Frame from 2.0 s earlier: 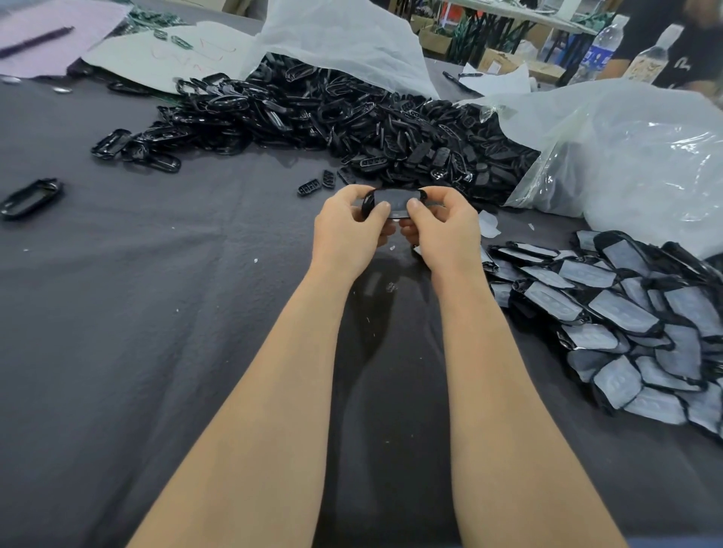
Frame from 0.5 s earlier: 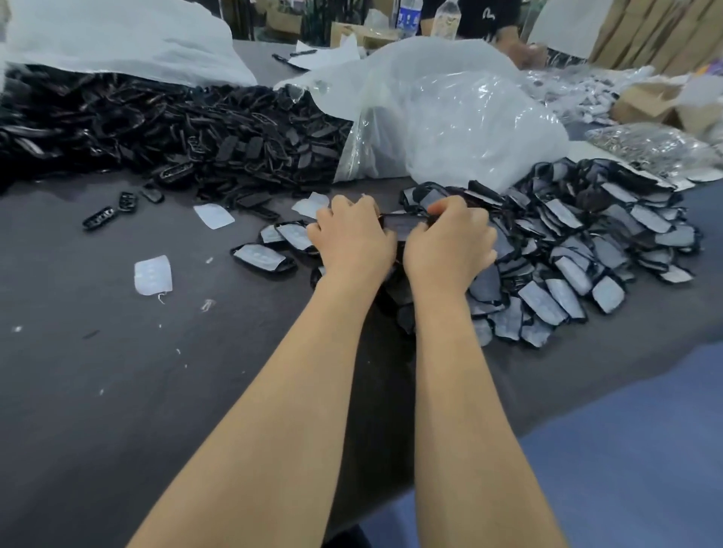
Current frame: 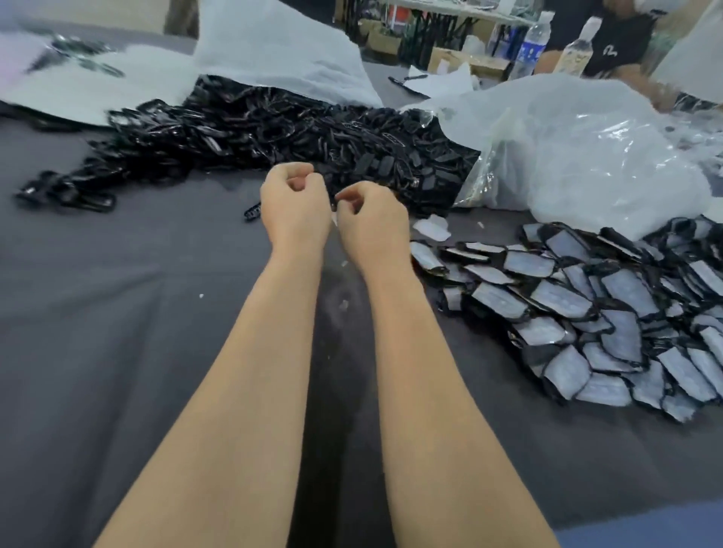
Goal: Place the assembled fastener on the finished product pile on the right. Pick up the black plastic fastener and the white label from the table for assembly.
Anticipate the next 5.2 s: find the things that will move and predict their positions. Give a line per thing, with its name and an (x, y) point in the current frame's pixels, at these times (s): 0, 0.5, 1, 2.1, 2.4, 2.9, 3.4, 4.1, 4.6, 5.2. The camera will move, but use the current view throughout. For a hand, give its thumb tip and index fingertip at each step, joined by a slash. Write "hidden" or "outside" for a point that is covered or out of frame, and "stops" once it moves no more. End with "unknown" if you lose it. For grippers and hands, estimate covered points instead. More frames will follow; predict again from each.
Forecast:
black oval fastener frame: hidden hidden (175, 168) (211, 181) (277, 193) (304, 210) (313, 211) (269, 199) (253, 196) (271, 196)
small black plastic insert: hidden hidden (243, 151) (282, 182) (318, 203) (312, 215) (318, 215) (273, 200) (256, 197) (275, 197)
translucent white label: (296, 271) (296, 271) (296, 271) (296, 271) (296, 271) (296, 271) (296, 271) (296, 271) (300, 255) (336, 198)
left hand: (309, 181)/(314, 167) (180, 172)/(180, 162) (174, 155)/(182, 153) (192, 192)/(191, 183) (251, 201)/(253, 194) (291, 209)/(290, 201) (297, 212)/(293, 202) (253, 207)/(247, 198) (236, 203)/(230, 199) (255, 202)/(248, 196)
right hand: (346, 198)/(336, 195) (208, 187)/(209, 181) (244, 156)/(233, 147) (290, 190)/(291, 185) (317, 214)/(325, 179) (328, 211)/(319, 203) (335, 209)/(337, 205) (322, 229)/(319, 223) (313, 244)/(307, 232) (342, 204)/(347, 202)

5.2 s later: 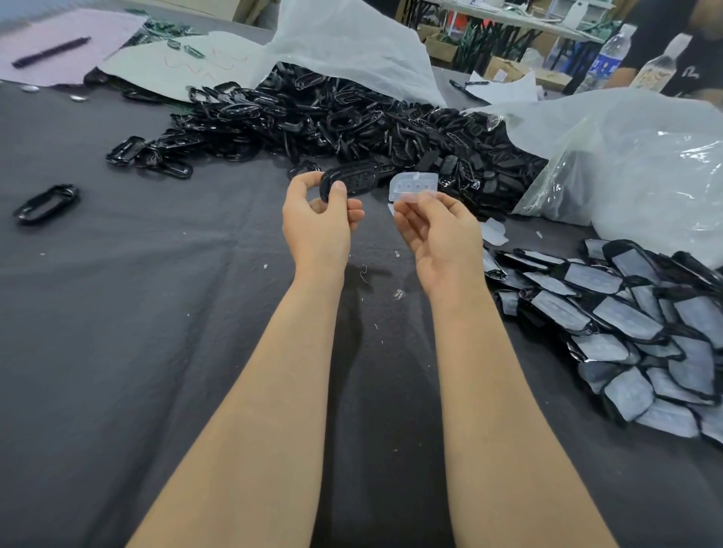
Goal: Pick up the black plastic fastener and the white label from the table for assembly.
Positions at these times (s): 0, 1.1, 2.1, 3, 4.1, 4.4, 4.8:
black oval fastener frame: (350, 180) (375, 179) (393, 197) (380, 188) (370, 194) (383, 198) (399, 197)
small black plastic insert: (354, 181) (378, 182) (396, 198) (383, 190) hidden hidden hidden
translucent white label: (413, 188) (398, 203) (390, 225) (386, 216) (390, 196) (391, 197) (403, 199)
left hand: (334, 183)/(330, 176) (364, 191)/(368, 193) (382, 207)/(391, 208) (367, 197)/(377, 200) (357, 196)/(364, 193) (377, 199)/(381, 195) (391, 205)/(393, 200)
right hand: (416, 196)/(423, 193) (412, 204)/(403, 201) (401, 209)/(394, 215) (398, 201)/(386, 196) (406, 190)/(405, 186) (410, 190)/(408, 192) (418, 193)/(420, 197)

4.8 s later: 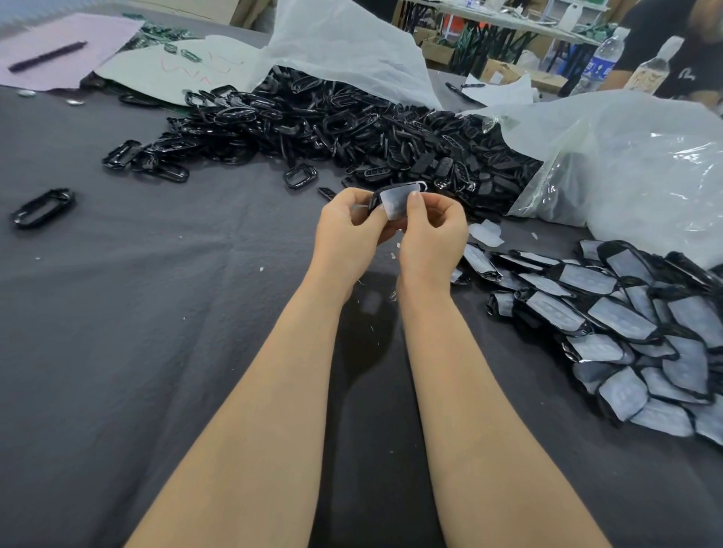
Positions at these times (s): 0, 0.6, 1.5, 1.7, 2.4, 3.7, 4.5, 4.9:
black oval fastener frame: (395, 199) (394, 200) (383, 208) (384, 206) (386, 206) (390, 211) stops
translucent white label: (399, 201) (396, 201) (384, 207) (386, 204) (386, 206) (391, 211) stops
left hand: (387, 206)/(389, 202) (387, 205)/(391, 198) (370, 207)/(375, 203) (383, 207)/(376, 200) (370, 212)/(376, 199) (373, 203)/(381, 208) (376, 209)/(377, 211) (373, 208)/(374, 203)
right hand: (414, 195)/(416, 199) (407, 197)/(407, 199) (392, 208)/(391, 207) (394, 207)/(392, 208) (396, 206)/(394, 206) (409, 202)/(391, 212) (392, 209)/(401, 200) (404, 209)/(404, 203)

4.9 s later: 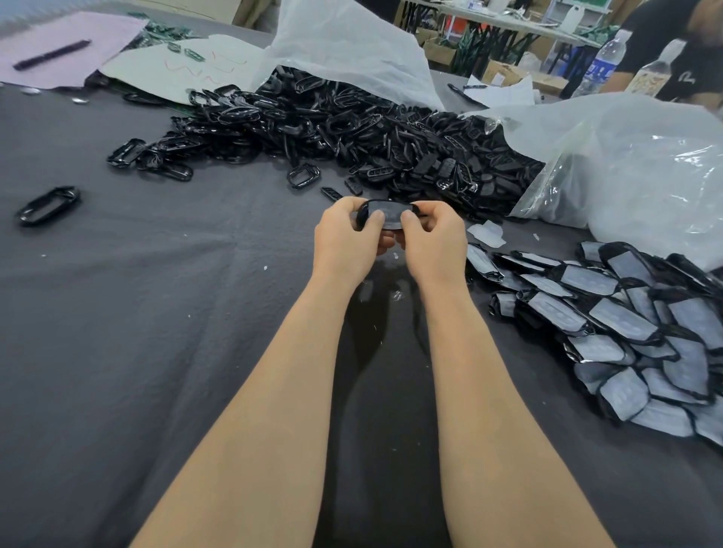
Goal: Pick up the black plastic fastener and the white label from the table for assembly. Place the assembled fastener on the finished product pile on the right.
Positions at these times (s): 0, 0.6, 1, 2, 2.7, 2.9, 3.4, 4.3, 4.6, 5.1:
black oval fastener frame: (389, 214) (384, 207) (410, 208) (595, 275) hidden hidden hidden hidden hidden hidden
translucent white label: (389, 214) (385, 207) (412, 208) (594, 278) hidden hidden hidden hidden hidden hidden
black oval fastener frame: (304, 176) (304, 176) (304, 176) (304, 176) (304, 176) (304, 176) (308, 176) (338, 178) (363, 184) (374, 198)
small black plastic insert: (331, 194) (331, 194) (331, 194) (331, 194) (331, 182) (330, 178) (330, 168) (377, 172) (397, 190) (381, 201)
left hand: (376, 208)/(377, 203) (373, 209)/(369, 198) (398, 210)/(403, 192) (583, 262)/(561, 250) (317, 173)/(317, 162) (273, 166)/(259, 160) (297, 143)/(312, 165) (314, 171)/(319, 164) (345, 187)/(352, 177) (362, 199)/(362, 191)
right hand: (407, 209)/(406, 204) (394, 212)/(403, 196) (434, 205)/(431, 201) (641, 276)/(639, 265) (339, 192)/(330, 183) (287, 202)/(284, 196) (339, 175)/(318, 157) (387, 174)/(380, 176) (399, 194)/(401, 200) (396, 198)/(391, 196)

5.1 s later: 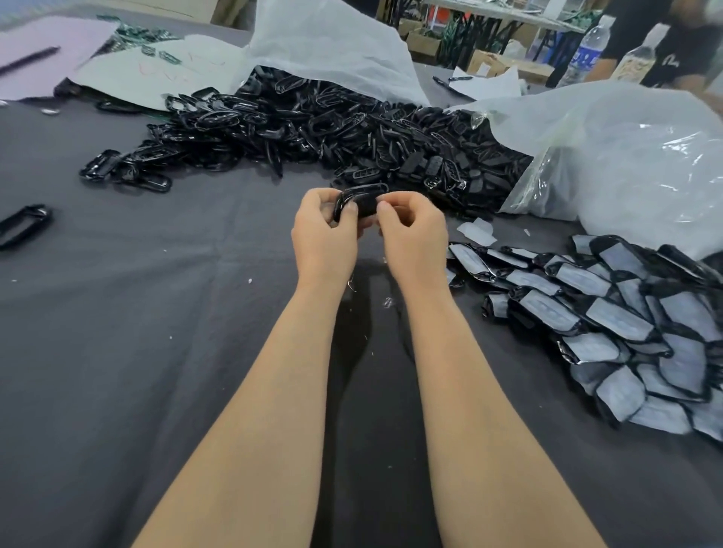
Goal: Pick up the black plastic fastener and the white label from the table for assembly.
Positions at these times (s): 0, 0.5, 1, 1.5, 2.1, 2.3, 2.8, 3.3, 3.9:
black oval fastener frame: (360, 201) (373, 204) (383, 207) (399, 188) (367, 189) (346, 204) (360, 209) (369, 202) (361, 210)
small black plastic insert: (367, 205) (377, 207) (387, 209) (407, 186) (372, 190) (351, 207) (364, 212) (371, 203) hidden
translucent white label: (476, 234) (476, 234) (476, 234) (451, 222) (415, 203) (391, 214) (392, 213) (382, 212) (380, 199)
left hand: (347, 204)/(346, 196) (357, 203)/(356, 196) (366, 201)/(368, 194) (387, 184)/(388, 179) (350, 188)/(351, 184) (332, 203)/(334, 199) (344, 208)/(346, 206) (354, 204)/(354, 198) (350, 207)/(349, 199)
right hand: (382, 202)/(377, 200) (385, 210)/(389, 205) (406, 201)/(414, 197) (468, 233)/(474, 224) (419, 205)/(427, 199) (403, 210)/(403, 209) (398, 204)/(400, 207) (383, 211)/(401, 208) (399, 198)/(399, 198)

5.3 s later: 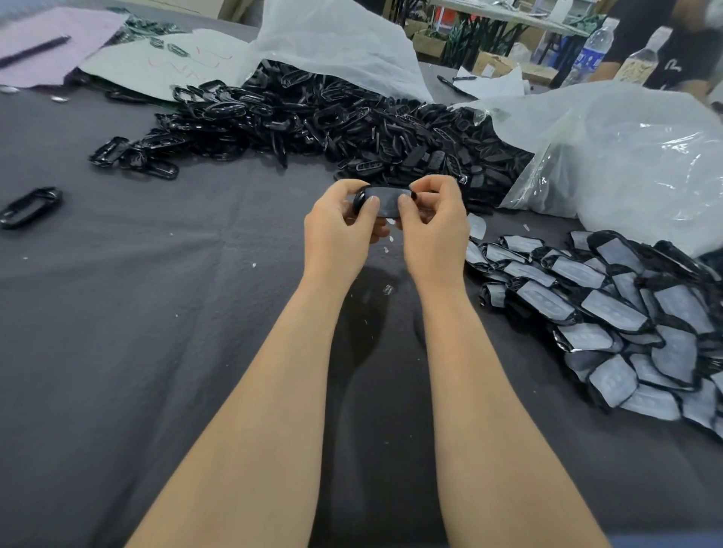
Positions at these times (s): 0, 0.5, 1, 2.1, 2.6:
black oval fastener frame: (385, 202) (386, 203) (384, 206) (425, 196) (598, 260)
translucent white label: (387, 202) (387, 203) (387, 206) (427, 195) (600, 260)
left hand: (371, 196)/(370, 185) (375, 197)/(374, 189) (376, 200)/(373, 193) (411, 202)/(412, 181) (577, 248)/(565, 238)
right hand: (404, 195)/(409, 188) (405, 197)/(401, 202) (402, 205)/(403, 203) (429, 200)/(443, 190) (644, 253)/(648, 253)

